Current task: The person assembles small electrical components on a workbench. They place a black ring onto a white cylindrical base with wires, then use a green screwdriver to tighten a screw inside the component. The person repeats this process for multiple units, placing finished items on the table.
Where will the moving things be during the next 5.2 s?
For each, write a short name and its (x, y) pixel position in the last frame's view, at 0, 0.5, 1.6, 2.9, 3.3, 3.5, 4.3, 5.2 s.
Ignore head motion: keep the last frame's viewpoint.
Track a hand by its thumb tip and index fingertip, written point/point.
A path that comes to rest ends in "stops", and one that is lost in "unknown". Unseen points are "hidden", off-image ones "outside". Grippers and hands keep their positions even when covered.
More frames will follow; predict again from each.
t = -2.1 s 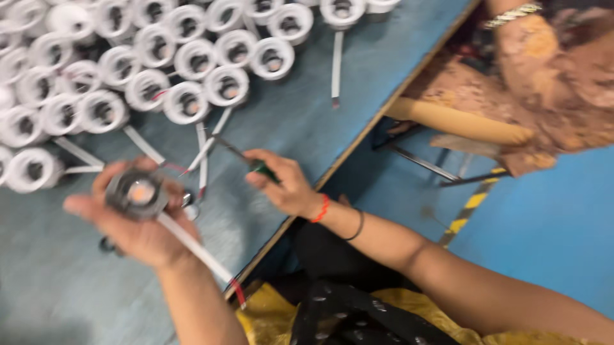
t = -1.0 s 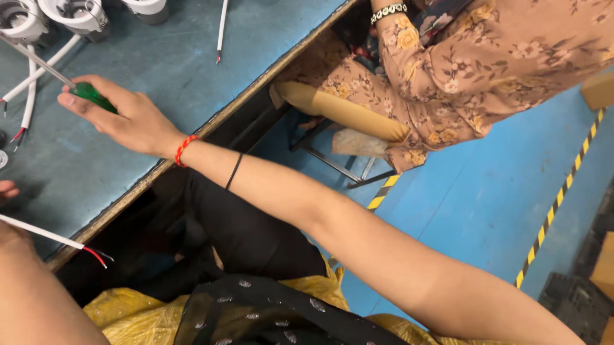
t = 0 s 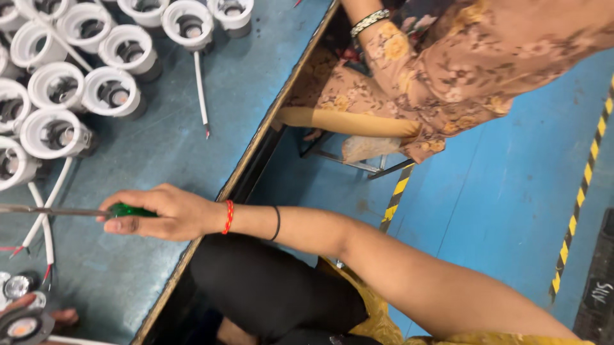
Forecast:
grey LED housing with white cable: (23, 328) (32, 311) (51, 317) outside outside outside outside outside
green-handled screwdriver: (106, 213) (115, 193) (115, 195) (101, 277) (74, 297) (61, 291) (80, 240) (64, 261)
black plastic ring: (22, 328) (33, 311) (53, 316) outside outside outside hidden hidden
left hand: (23, 304)/(44, 289) outside/(32, 299) outside/(39, 296) outside outside outside outside outside
right hand: (117, 230)/(106, 219) (122, 208)/(110, 200) (119, 218)/(121, 209) (96, 291)/(96, 268) (82, 309)/(78, 289) (61, 310)/(59, 292) (70, 266)/(72, 263) (75, 281)/(54, 262)

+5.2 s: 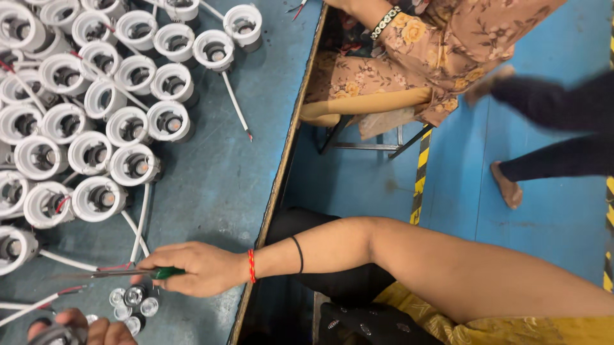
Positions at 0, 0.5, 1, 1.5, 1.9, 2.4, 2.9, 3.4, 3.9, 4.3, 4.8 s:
grey LED housing with white cable: (58, 336) (39, 339) (33, 316) (35, 323) (38, 321) (39, 326) outside outside (41, 343) outside outside
green-handled screwdriver: (149, 272) (154, 288) (169, 273) (163, 278) (165, 281) (162, 283) (156, 289) (159, 287) (162, 284) (162, 289) (164, 290)
black plastic ring: hidden (39, 337) (36, 314) (40, 319) (44, 315) (46, 318) outside (32, 344) (47, 339) (50, 341) outside
left hand: (40, 338)/(41, 324) outside/(31, 332) outside/(5, 299) outside/(13, 301) outside/(16, 300) outside/(16, 305) outside outside/(1, 329) outside/(12, 326) outside/(18, 331) outside/(12, 331)
right hand: (162, 287)/(141, 274) (160, 307)/(154, 293) (171, 283)/(174, 279) (164, 287)/(169, 277) (167, 290)/(170, 280) (167, 290)/(168, 281) (162, 295)/(163, 289) (162, 296)/(163, 288) (165, 293)/(167, 284) (164, 298)/(169, 285) (166, 299)/(168, 288)

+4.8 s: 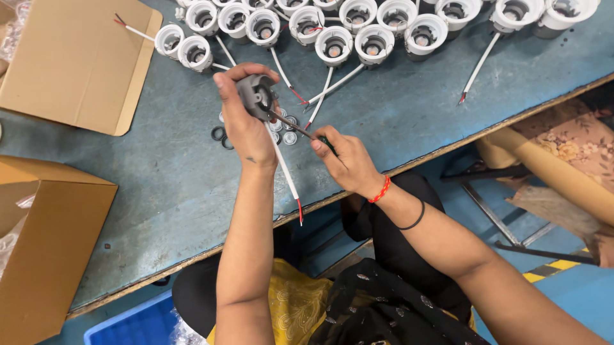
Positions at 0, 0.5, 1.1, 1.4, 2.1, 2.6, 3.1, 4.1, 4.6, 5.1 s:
grey LED housing with white cable: (256, 96) (258, 98) (264, 99) (261, 98) (260, 96) (255, 94) (255, 94) (256, 95) (261, 95) (257, 109)
green-handled screwdriver: (315, 138) (313, 136) (315, 139) (315, 138) (314, 136) (315, 134) (317, 128) (315, 132) (314, 133) (298, 140)
black plastic ring: (262, 96) (265, 98) (271, 100) (268, 99) (267, 96) (260, 95) (260, 95) (261, 96) (267, 96) (265, 110)
left hand: (213, 80)/(257, 73) (213, 83)/(258, 73) (222, 85)/(265, 75) (219, 85)/(262, 76) (219, 83)/(261, 72) (206, 82)/(254, 71) (210, 75)/(256, 72) (211, 76)/(256, 73) (215, 72)/(263, 71) (218, 91)/(261, 89)
right hand: (314, 143)/(315, 139) (315, 143)/(316, 140) (317, 144)/(318, 142) (317, 143)/(318, 141) (317, 141)/(318, 140) (316, 139)/(315, 136) (316, 133)/(318, 134) (316, 136)/(318, 134) (315, 137)/(315, 134) (303, 147)/(302, 144)

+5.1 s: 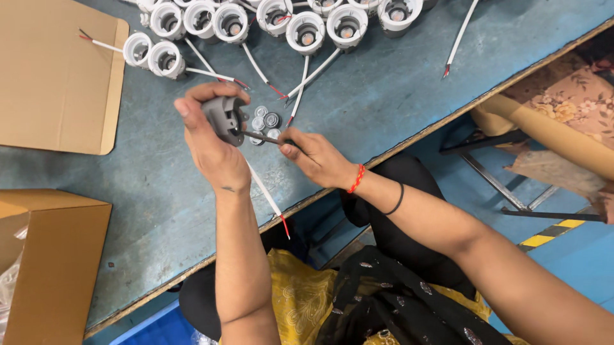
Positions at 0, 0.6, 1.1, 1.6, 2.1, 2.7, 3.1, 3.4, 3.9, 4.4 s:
grey LED housing with white cable: (224, 120) (240, 123) (206, 128) (218, 126) (216, 126) (224, 131) (225, 135) (192, 147) (202, 143) (210, 140)
green-handled screwdriver: (279, 142) (274, 143) (286, 148) (286, 151) (282, 155) (281, 153) (280, 152) (331, 102) (331, 98) (327, 99)
black plastic ring: (233, 120) (221, 124) (211, 128) (225, 126) (223, 125) (209, 135) (201, 140) (195, 144) (204, 141) (211, 140)
left hand: (176, 109)/(227, 97) (200, 103)/(244, 100) (148, 120)/(201, 105) (170, 123)/(215, 103) (171, 134)/(207, 103) (195, 142)/(218, 108) (189, 152)/(215, 114) (147, 158)/(180, 128) (159, 151)/(197, 130) (176, 139)/(209, 131)
right hand: (284, 149)/(284, 144) (278, 149)/(276, 147) (290, 154)/(292, 151) (287, 155)/(292, 152) (284, 160)/(287, 160) (284, 159)/(285, 157) (285, 158)/(285, 153) (334, 104)/(316, 121) (338, 98)/(319, 115) (335, 98)/(316, 118)

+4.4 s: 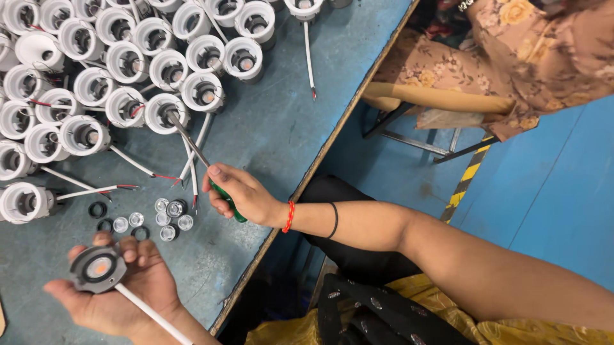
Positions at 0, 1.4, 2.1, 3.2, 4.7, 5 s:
grey LED housing with white cable: (98, 268) (147, 227) (112, 256) (125, 265) (181, 253) (178, 252)
green-handled screwdriver: (209, 171) (196, 211) (197, 239) (193, 220) (226, 171) (226, 171)
black plastic ring: (100, 267) hidden (143, 234) (156, 240) (196, 239) (199, 232)
left hand: (51, 289)/(91, 261) (106, 236)/(137, 209) (63, 279)/(86, 237) (67, 292)/(109, 247) (147, 261)/(173, 232) (145, 261)/(170, 232)
right hand: (215, 168)/(209, 192) (198, 225)/(206, 212) (206, 245)/(208, 232) (204, 230)/(205, 211) (183, 269)/(164, 254) (183, 265)/(172, 250)

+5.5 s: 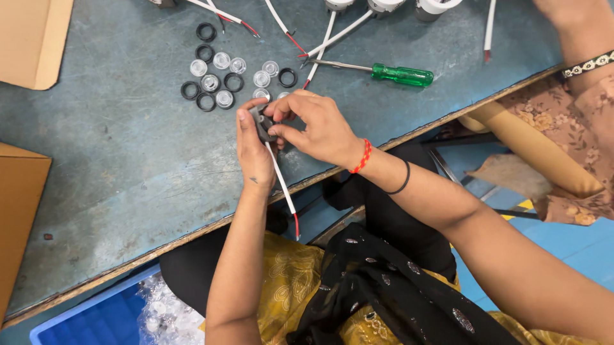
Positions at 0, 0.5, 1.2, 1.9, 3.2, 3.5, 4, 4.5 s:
grey LED housing with white cable: (266, 124) (266, 123) (258, 127) (263, 71) (298, 37) (308, 30) (299, 45) (313, 51)
green-handled screwdriver: (374, 70) (374, 70) (374, 70) (366, 76) (355, 95) (338, 90) (332, 97) (331, 98)
black plastic ring: (272, 123) (287, 118) outside stops
left hand: (238, 112)/(263, 101) (239, 114)/(257, 101) (230, 120)/(252, 104) (229, 56)/(259, 47) (262, 15)/(287, 6) (276, 10)/outside (285, 35)/(290, 4) (309, 38)/(302, 9)
right hand: (272, 131)/(279, 115) (272, 127)/(287, 115) (343, 90)/(317, 107) (367, 92)/(360, 72) (347, 106)/(345, 95) (335, 98)/(331, 103) (334, 100)/(331, 107) (334, 103)/(328, 108)

